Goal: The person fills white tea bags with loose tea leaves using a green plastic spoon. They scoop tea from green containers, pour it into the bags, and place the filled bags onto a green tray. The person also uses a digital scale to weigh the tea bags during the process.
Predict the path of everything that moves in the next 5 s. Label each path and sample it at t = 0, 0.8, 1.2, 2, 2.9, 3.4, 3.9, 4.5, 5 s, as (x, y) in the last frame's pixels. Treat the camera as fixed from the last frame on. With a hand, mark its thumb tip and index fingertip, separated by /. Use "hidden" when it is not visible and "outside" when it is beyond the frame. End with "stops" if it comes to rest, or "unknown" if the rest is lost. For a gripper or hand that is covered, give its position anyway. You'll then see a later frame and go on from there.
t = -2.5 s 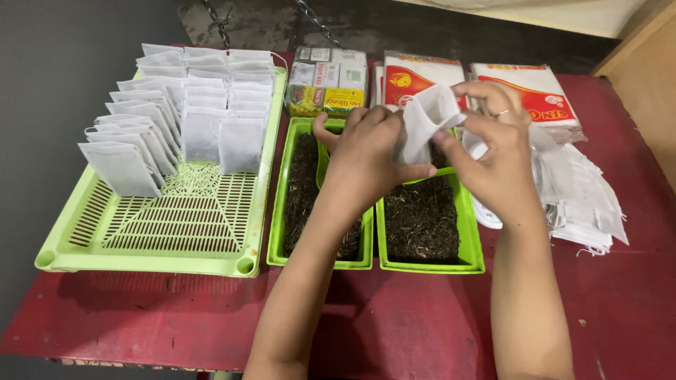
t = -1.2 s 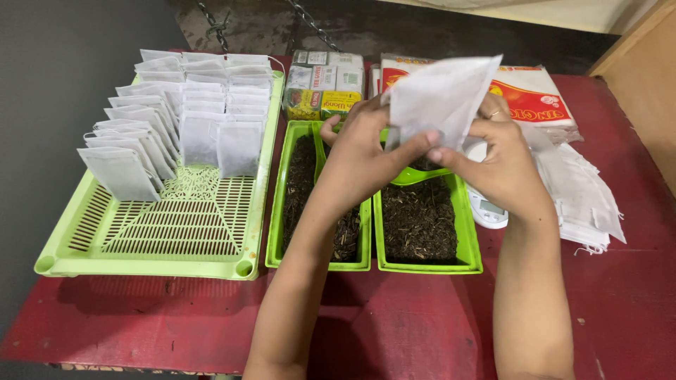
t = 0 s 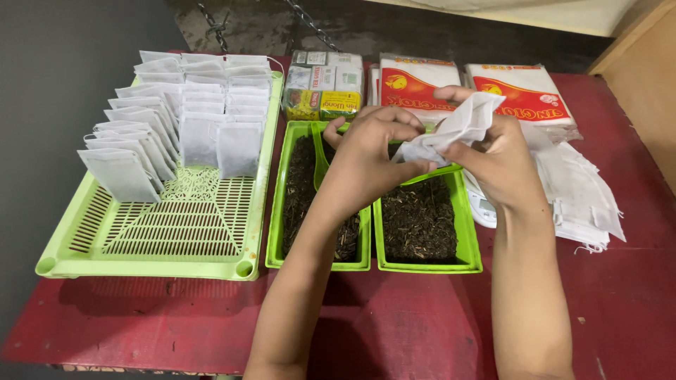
filled white tea bag: (452, 131) (438, 130) (429, 123) (427, 119) (534, 120) (527, 127) (521, 128) (514, 128) (514, 128)
left hand: (434, 169)/(430, 149) (418, 142)/(407, 145) (393, 130)/(391, 126) (398, 127)/(397, 128) (504, 116)/(506, 127) (502, 120)/(503, 121) (495, 120)/(496, 124) (468, 106)/(471, 107) (479, 112)/(478, 107)
right hand: (436, 142)/(440, 135) (446, 137)/(445, 128) (446, 133)/(452, 124) (452, 119)/(458, 117) (567, 121)/(568, 121) (552, 134)/(556, 130) (548, 140)/(547, 134) (590, 139)/(587, 133) (556, 139)/(554, 131)

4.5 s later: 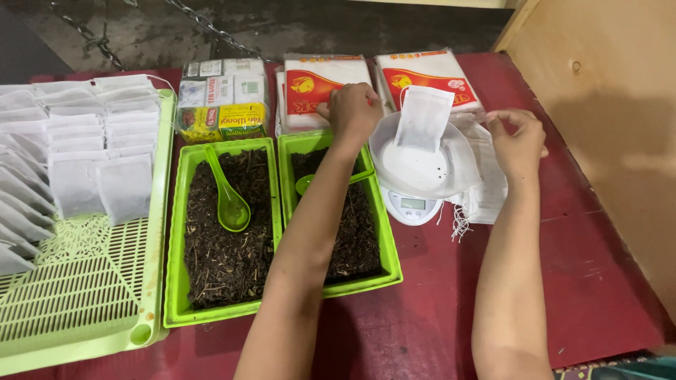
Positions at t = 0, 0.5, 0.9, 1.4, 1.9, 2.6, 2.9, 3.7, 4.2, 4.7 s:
filled white tea bag: (424, 119) (424, 119) (430, 119) (435, 115) (346, 87) (68, 162) (7, 217) outside outside outside
left hand: (374, 103)/(378, 103) (389, 106)/(388, 101) (413, 114)/(411, 107) (409, 113)/(404, 107) (315, 90)/(314, 81) (34, 168)/(35, 166) outside outside outside (218, 126)/(228, 120)
right hand: (492, 121)/(489, 116) (464, 125)/(461, 117) (456, 125)/(457, 115) (463, 123)/(467, 117) (376, 90)/(381, 87) (112, 158)/(113, 157) (48, 208)/(50, 203) (11, 243)/(11, 242) (66, 190)/(60, 188) (251, 115)/(237, 112)

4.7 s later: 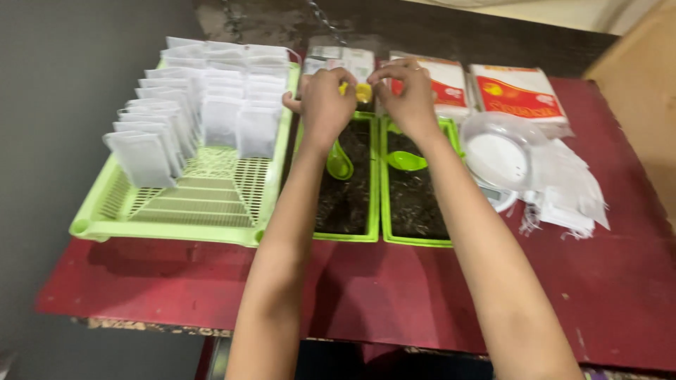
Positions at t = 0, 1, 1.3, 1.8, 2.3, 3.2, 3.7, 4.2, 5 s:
empty white drawstring tea bag: hidden (566, 179) (573, 163) (578, 156) (583, 139) (461, 99) (414, 109) (410, 127) (416, 125)
left hand: (349, 90)/(357, 88) (562, 156)/(561, 150) (571, 170)/(560, 163) (572, 173)/(562, 169) (557, 146)/(542, 132) (432, 98)/(425, 92) (395, 103)/(387, 99) (395, 122)/(393, 118) (410, 122)/(384, 100)
right hand: (378, 86)/(370, 81) (579, 158)/(578, 153) (575, 173)/(579, 171) (583, 170)/(585, 168) (608, 140)/(610, 141) (482, 98)/(484, 101) (434, 104)/(442, 117) (440, 103)/(437, 85) (422, 110)/(430, 109)

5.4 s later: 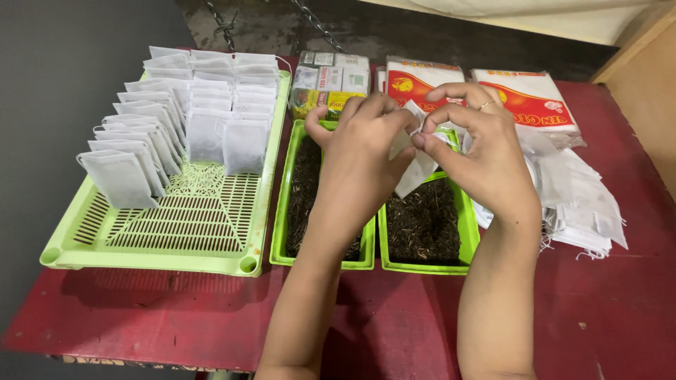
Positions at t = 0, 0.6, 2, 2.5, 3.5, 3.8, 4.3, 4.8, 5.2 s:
empty white drawstring tea bag: (414, 151) (409, 132) (415, 148) (415, 153) (414, 152) (418, 146) (438, 137) (430, 140) (442, 115)
left hand: (412, 150)/(413, 133) (403, 133)/(404, 129) (418, 137)/(413, 136) (412, 140)/(403, 135) (407, 136)/(404, 131) (438, 154)/(413, 117) (408, 184)/(397, 170) (405, 176)/(401, 170) (430, 177)/(391, 137)
right hand: (417, 138)/(425, 138) (430, 134)/(425, 119) (435, 126)/(431, 124) (439, 133)/(440, 127) (439, 135)/(440, 132) (444, 130)/(448, 126) (468, 120)/(473, 111) (461, 124)/(464, 117) (471, 104)/(477, 109)

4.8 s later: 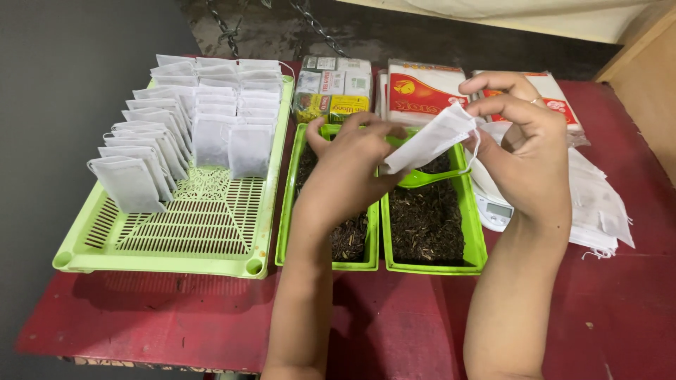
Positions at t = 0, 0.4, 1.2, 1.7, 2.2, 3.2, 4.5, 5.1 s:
empty white drawstring tea bag: (431, 139) (442, 115) (426, 153) (429, 149) (400, 136) (398, 138) (398, 144) (397, 144)
green plastic spoon: (428, 177) (428, 177) (428, 177) (428, 177) (428, 177) (415, 168) (432, 181) (439, 146)
left hand: (407, 175)/(403, 170) (431, 176)/(392, 137) (438, 199)/(425, 143) (437, 203)/(428, 137) (360, 154)/(371, 158) (364, 159)/(365, 149) (364, 159)/(364, 163) (368, 160)/(362, 165)
right hand: (461, 124)/(463, 116) (470, 103)/(476, 108) (450, 137)/(452, 130) (453, 136)/(457, 131) (495, 155)/(499, 112) (442, 162)/(444, 151) (454, 175)/(453, 174) (451, 144)/(452, 138)

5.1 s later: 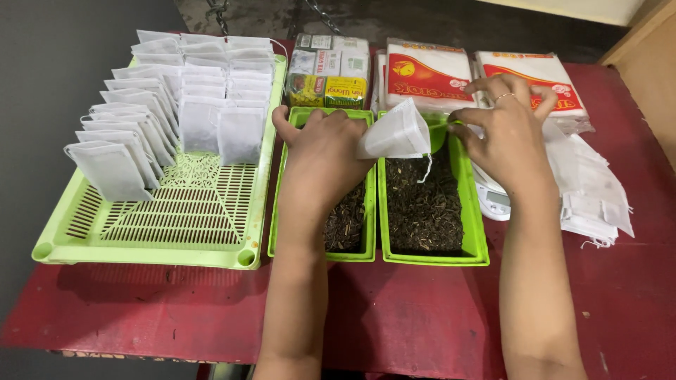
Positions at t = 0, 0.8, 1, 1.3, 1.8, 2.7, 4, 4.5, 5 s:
green plastic spoon: (441, 135) (438, 167) (437, 176) (453, 164) (465, 151) (452, 161) (447, 165) (466, 149) (476, 144)
left hand: (365, 148)/(359, 153) (366, 157)/(360, 149) (367, 161)/(361, 153) (360, 156)/(358, 165) (358, 157)/(355, 170) (369, 161)/(357, 159) (370, 159)/(357, 160) (350, 161)/(349, 173) (352, 161)/(351, 174)
right hand: (452, 131)/(453, 125) (447, 157)/(450, 148) (444, 164)/(444, 155) (465, 139)/(465, 138) (484, 124)/(483, 125) (466, 142)/(464, 134) (464, 137)/(464, 134) (489, 119)/(488, 114) (508, 109)/(505, 107)

